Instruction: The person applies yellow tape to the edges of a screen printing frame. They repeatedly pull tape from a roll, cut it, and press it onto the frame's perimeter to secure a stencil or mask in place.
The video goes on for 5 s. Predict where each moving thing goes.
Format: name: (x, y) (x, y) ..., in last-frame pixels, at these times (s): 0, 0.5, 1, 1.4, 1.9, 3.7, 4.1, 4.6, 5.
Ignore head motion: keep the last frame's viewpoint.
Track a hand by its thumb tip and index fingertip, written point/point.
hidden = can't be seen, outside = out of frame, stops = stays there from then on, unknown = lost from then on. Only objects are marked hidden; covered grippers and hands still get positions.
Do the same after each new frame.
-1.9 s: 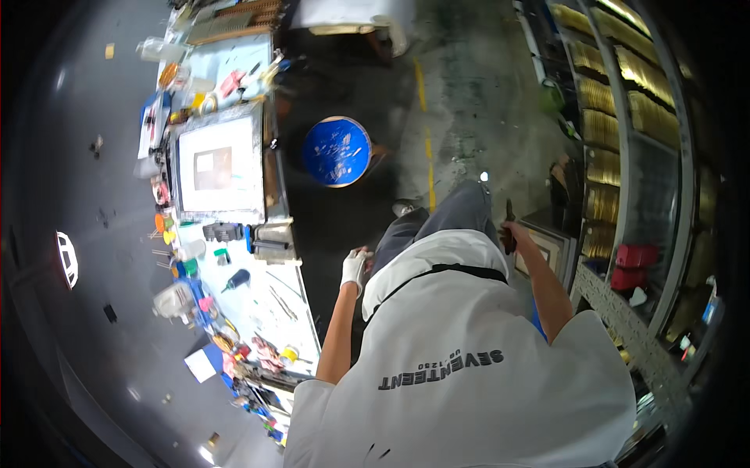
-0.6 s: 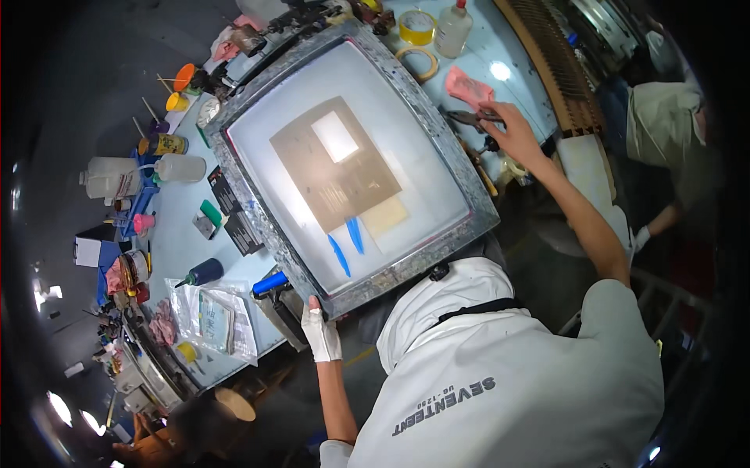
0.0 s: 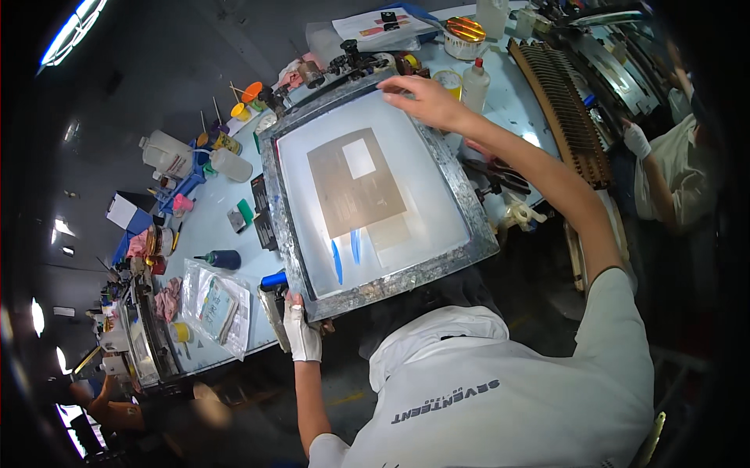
screen printing frame: (373, 193) (372, 190) (370, 177) (367, 181) (370, 185) (268, 57) (261, 83) (377, 195) (376, 191)
left hand: (293, 296)/(296, 287) (301, 302)/(302, 294) (304, 293)/(304, 282) (305, 298)/(308, 287) (308, 307)/(309, 298) (104, 68)/(134, 67) (132, 149)/(142, 135) (341, 327)/(321, 281) (315, 188)/(305, 149)
right hand: (385, 98)/(380, 86) (299, 77)/(310, 81) (320, 65)/(328, 59) (319, 59)/(323, 55) (304, 64)/(321, 70) unknown

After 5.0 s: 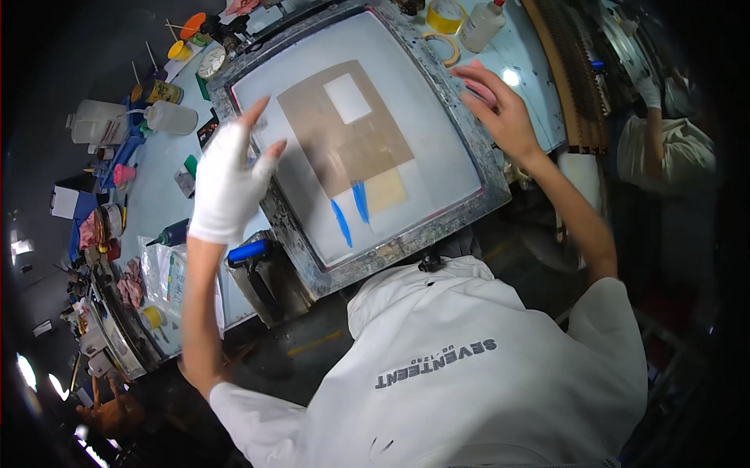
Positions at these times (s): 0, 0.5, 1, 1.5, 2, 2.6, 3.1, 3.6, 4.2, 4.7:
black clamp knob: hidden (252, 17) (249, 27) (254, 22) (255, 24) (255, 27) (232, 25) hidden hidden hidden
left hand: (281, 146)/(266, 95) (299, 39)/(277, 26) (294, 41)/(273, 30) (291, 39)/(272, 33) (291, 31)/(269, 20) (293, 30)/(274, 8) (270, 24)/(253, 24) (297, 4)/(290, 23) (272, 22)/(253, 17) (258, 35)/(248, 28)
right hand: (464, 98)/(457, 72) outside outside outside (322, 2)/outside outside outside (311, 8)/(315, 11) outside outside

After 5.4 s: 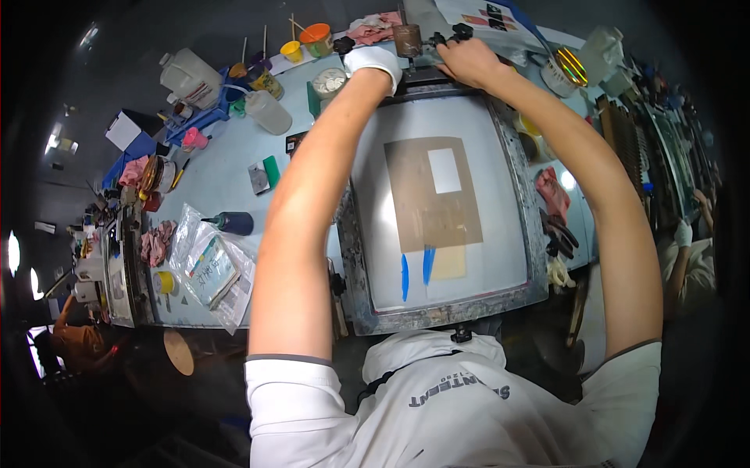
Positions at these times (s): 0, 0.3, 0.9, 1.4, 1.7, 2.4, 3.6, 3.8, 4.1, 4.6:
yellow tape roll: (530, 124) (530, 124) (534, 119) (538, 115) (538, 112) (449, 296) (428, 334) (428, 333) (429, 334) (423, 327)
black clamp knob: (373, 58) (376, 63) (374, 62) (483, 100) (483, 100) hidden hidden hidden hidden hidden
left hand: (393, 72)/(385, 69) (400, 67)/(388, 73) (411, 74)/(404, 58) outside outside (452, 297)/(439, 232) (449, 331)/(427, 287) (448, 333)/(428, 291) (450, 335)/(429, 294) (441, 327)/(414, 281)
right hand: (445, 64)/(453, 52) (444, 65)/(457, 58) (448, 67)/(456, 53) (529, 127)/(533, 113) (531, 117)/(530, 104) (492, 305)/(474, 287) (460, 319)/(438, 319) (458, 321)/(438, 319) (462, 325)/(442, 321) (462, 318)/(453, 302)

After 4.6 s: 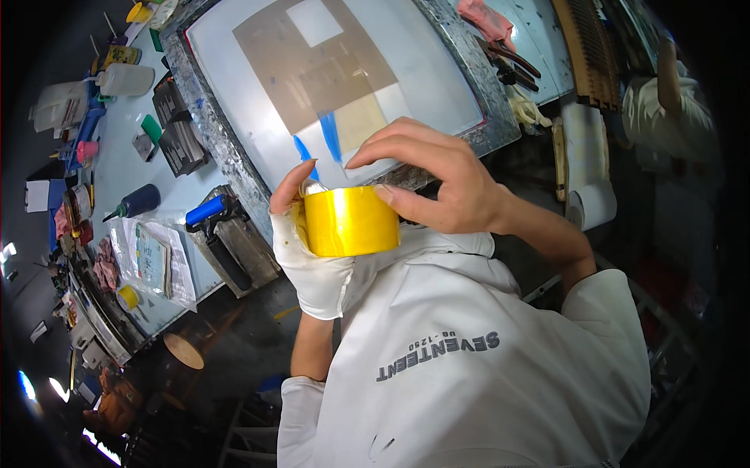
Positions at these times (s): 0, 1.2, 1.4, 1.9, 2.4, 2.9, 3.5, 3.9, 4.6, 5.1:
yellow tape roll: (352, 221) (356, 224) (349, 226) (353, 242) (372, 201) (401, 195) (483, 27) stops
small cutting blade: hidden hidden hidden hidden hidden hidden hidden hidden (518, 64) (533, 41)
left hand: (370, 213)/(303, 164) (376, 220)/(329, 162) (369, 217)/(326, 166) (375, 225)/(346, 170) (364, 235)/(342, 209) (345, 201)/(328, 209) (177, 169)/(184, 168) (181, 165)/(186, 165) (181, 163)/(186, 166) (182, 171)/(187, 157)
right hand: (390, 190)/(364, 171) (399, 210)/(390, 195) (413, 223)/(398, 192) (412, 258)/(404, 245) (388, 240)/(394, 222) (403, 201)/(404, 177) (464, 7)/(479, 18) (529, 85)/(527, 75) (518, 78)/(522, 66) (529, 54)/(534, 59)

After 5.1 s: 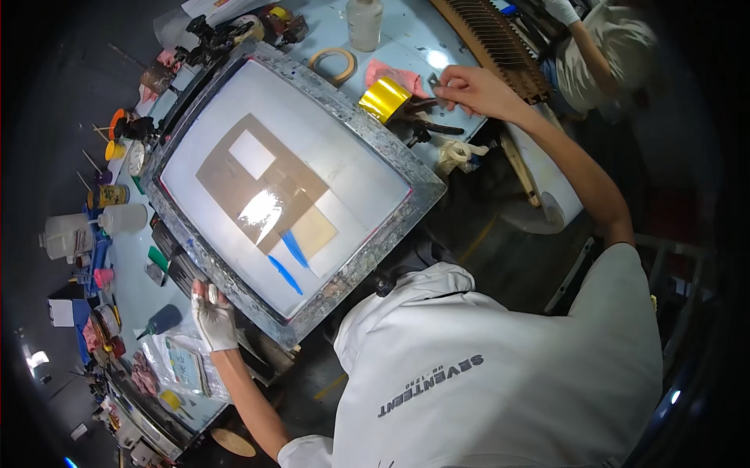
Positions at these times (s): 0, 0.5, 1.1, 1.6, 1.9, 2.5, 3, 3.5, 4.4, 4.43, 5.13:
small cutting blade: (435, 84) (336, 92) (325, 101) (388, 142) stops
strip of clear tape: (275, 201) (274, 205) (275, 207) (292, 223) (299, 242) (194, 131) (195, 139) (197, 126) (195, 127) (201, 123) (202, 125)
left hand: (195, 292)/(196, 279) (198, 285)/(201, 278) (201, 284)/(203, 278) (221, 328)/(227, 336) (257, 376)/(255, 384) (135, 202)/(142, 201) (147, 183)/(153, 188) (153, 173)/(156, 183) (152, 178)/(156, 187) stops
right hand: (437, 98)/(445, 99) (341, 105)/(358, 105) (334, 107)/(343, 98) (384, 131)/(402, 124) (342, 143)/(332, 137) (241, 62)/(256, 63) (247, 60)/(269, 61) (252, 57)/(277, 56) (236, 71)/(247, 61) (229, 78)/(237, 64) (230, 124)/(235, 84)

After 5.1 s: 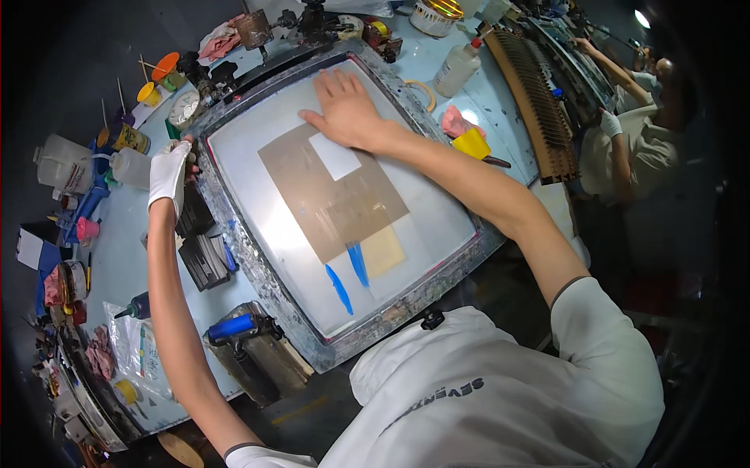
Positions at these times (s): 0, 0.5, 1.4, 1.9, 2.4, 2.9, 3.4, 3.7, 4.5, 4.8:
yellow tape roll: (471, 145) (471, 145) (471, 145) (471, 145) (471, 145) (471, 145) (477, 150) (487, 150) (486, 171) (498, 113)
left hand: (190, 135)/(189, 151) (196, 132)/(192, 149) (165, 114)/(168, 151) (192, 152)/(184, 145) (204, 141)/(189, 111) (190, 140)/(183, 119) (196, 143)/(195, 107) (263, 207)/(257, 172) (392, 177)/(382, 196) (153, 280)/(158, 282)
right hand: (303, 114)/(320, 77) (251, 156)/(256, 115) (232, 175)/(232, 129) (227, 177)/(216, 151) (298, 124)/(296, 92) (351, 65)/(369, 53) (446, 139)/(442, 131) (461, 151)/(450, 142) (449, 148)/(438, 147) (479, 91)/(476, 92)

